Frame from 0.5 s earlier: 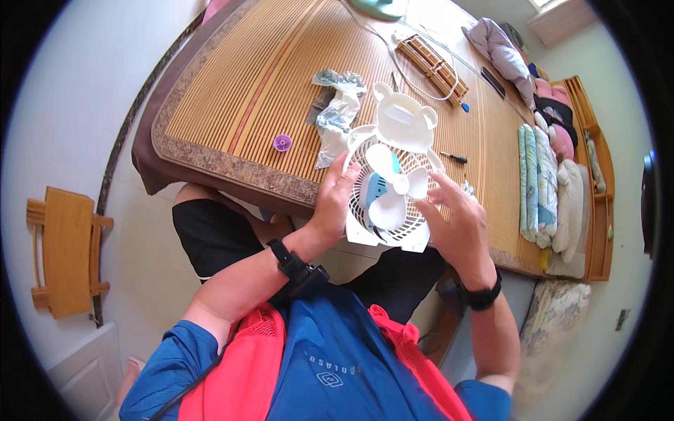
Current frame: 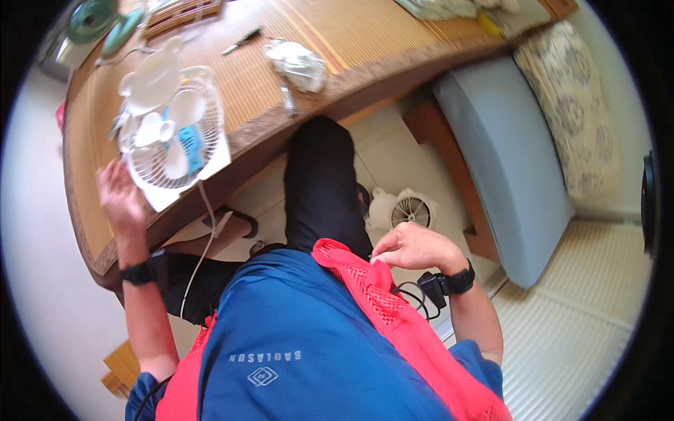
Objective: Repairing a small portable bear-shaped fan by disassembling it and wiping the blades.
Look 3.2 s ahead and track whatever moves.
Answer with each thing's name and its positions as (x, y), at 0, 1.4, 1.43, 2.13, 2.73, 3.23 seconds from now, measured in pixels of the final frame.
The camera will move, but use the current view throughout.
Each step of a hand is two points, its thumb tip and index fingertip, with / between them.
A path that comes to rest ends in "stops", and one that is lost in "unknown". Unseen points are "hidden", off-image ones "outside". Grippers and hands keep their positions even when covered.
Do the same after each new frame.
white bear-shaped fan cover with dark grille: (402, 212) (418, 172) (416, 168) (429, 145) (459, 150) (458, 151)
left hand: (105, 174)/(117, 160) (270, 165)/(282, 159) (283, 168)/(293, 158) (408, 248)/(430, 195) (444, 215)/(467, 181) (439, 212)/(456, 189)
right hand: (378, 260)/(375, 256) (448, 204)/(442, 206) (452, 200)/(447, 202) (491, 167)/(492, 150) (507, 187)/(525, 167) (562, 169)/(538, 150)

